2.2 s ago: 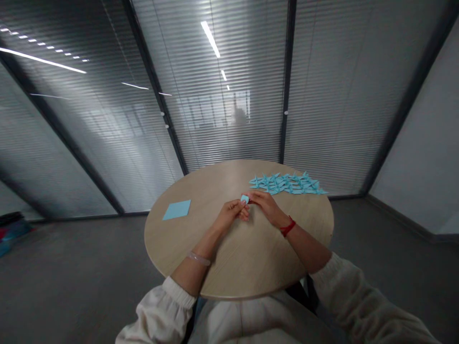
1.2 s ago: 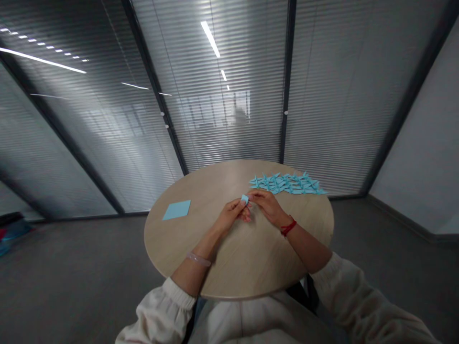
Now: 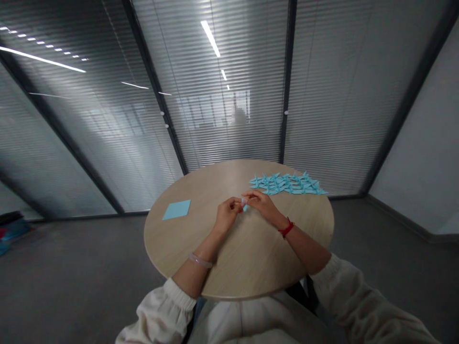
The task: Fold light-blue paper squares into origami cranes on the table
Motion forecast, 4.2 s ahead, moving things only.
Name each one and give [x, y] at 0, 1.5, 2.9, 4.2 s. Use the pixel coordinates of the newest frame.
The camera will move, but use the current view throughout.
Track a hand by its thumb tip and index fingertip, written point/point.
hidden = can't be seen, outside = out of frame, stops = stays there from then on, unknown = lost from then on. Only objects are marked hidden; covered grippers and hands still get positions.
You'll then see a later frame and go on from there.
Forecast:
left hand: [245, 203]/[244, 205] [252, 208]/[250, 214] [250, 205]/[254, 205] [245, 207]/[245, 207]
right hand: [245, 200]/[243, 197] [248, 198]/[249, 200] [251, 195]/[250, 197] [247, 207]/[246, 210]

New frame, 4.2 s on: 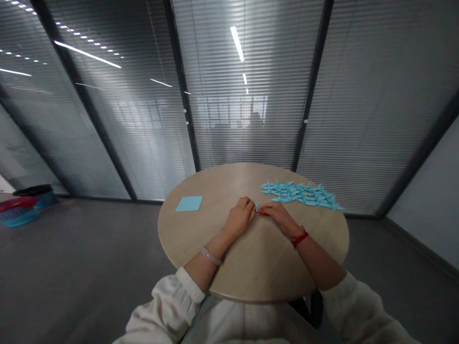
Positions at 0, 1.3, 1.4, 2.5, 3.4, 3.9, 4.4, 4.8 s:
left hand: [256, 209]/[256, 209] [251, 199]/[250, 205] [250, 198]/[249, 204] [258, 207]/[254, 205] [258, 207]/[256, 210] [258, 208]/[257, 209] [258, 208]/[256, 210] [251, 203]/[250, 207]
right hand: [258, 209]/[256, 213] [256, 207]/[258, 210] [256, 208]/[257, 210] [261, 205]/[261, 209] [265, 205]/[265, 206] [265, 205]/[267, 207] [266, 205]/[268, 208] [270, 204]/[272, 209]

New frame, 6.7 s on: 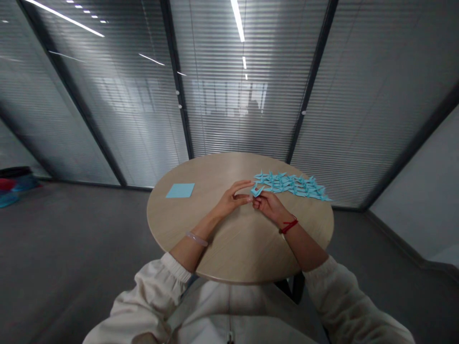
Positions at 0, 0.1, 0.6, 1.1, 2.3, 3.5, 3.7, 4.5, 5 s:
light-blue origami crane: [256, 192] [255, 193] [251, 197] [247, 201] [244, 203] stops
left hand: [250, 201]/[252, 186] [250, 201]/[253, 192] [249, 193]/[250, 195] [248, 195]/[247, 189] [247, 199]/[243, 188] [248, 202]/[244, 192] stops
right hand: [254, 193]/[257, 194] [253, 196]/[254, 196] [248, 202]/[250, 204] [249, 199]/[252, 204] [249, 200]/[247, 197] [247, 199]/[245, 202] [246, 200]/[246, 201] stops

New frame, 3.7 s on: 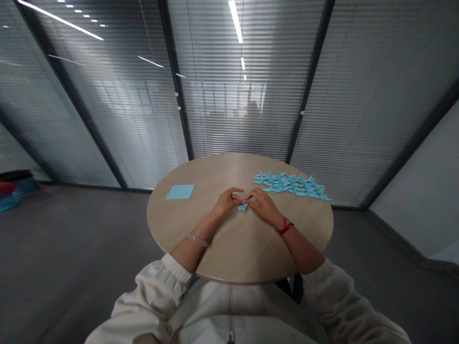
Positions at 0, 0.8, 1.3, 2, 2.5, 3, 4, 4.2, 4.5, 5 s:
light-blue origami crane: [242, 205] [242, 204] [242, 202] [242, 198] [242, 199] [243, 201] [245, 192] [245, 192] [245, 191] [246, 195]
left hand: [247, 203]/[243, 193] [247, 202]/[244, 194] [246, 198]/[243, 193] [244, 194]/[241, 189] [246, 195]/[244, 194] [246, 196]/[245, 194] [247, 200]/[246, 189] stops
right hand: [246, 201]/[246, 202] [246, 199]/[245, 201] [248, 198]/[246, 199] [247, 195]/[247, 196] [247, 197]/[246, 200] [248, 197]/[246, 200] [249, 195]/[248, 196] [249, 195]/[248, 198] [250, 191]/[250, 192] [250, 192]/[253, 197]

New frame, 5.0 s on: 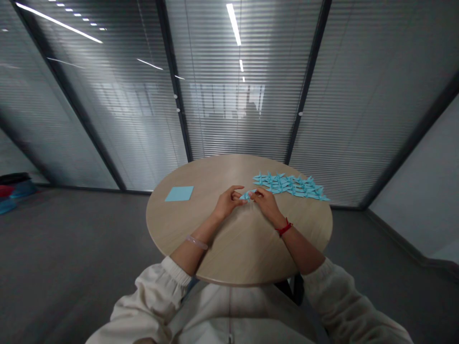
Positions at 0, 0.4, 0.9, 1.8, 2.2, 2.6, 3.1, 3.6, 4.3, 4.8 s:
left hand: [247, 203]/[244, 189] [249, 203]/[246, 187] [247, 198]/[245, 183] [249, 199]/[248, 200] [245, 196]/[244, 198] [244, 197]/[242, 201] [244, 196]/[242, 201] [240, 191]/[238, 196] [241, 192]/[241, 195] [249, 215]/[246, 205]
right hand: [249, 193]/[252, 198] [252, 193]/[254, 197] [256, 188]/[256, 192] [258, 188]/[258, 192] [259, 188]/[262, 192] stops

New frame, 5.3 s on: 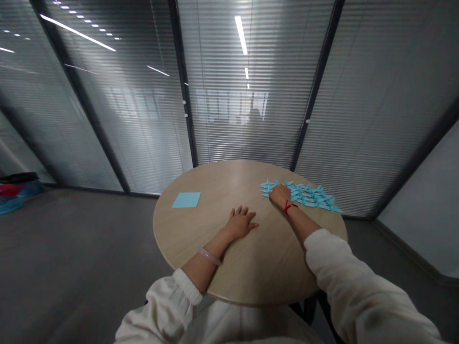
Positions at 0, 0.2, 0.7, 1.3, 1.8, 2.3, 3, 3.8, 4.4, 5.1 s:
right hand: [272, 193]/[274, 193] [273, 192]/[274, 192] [272, 191]/[273, 191] [265, 199]/[267, 195] [254, 227]/[256, 213] stops

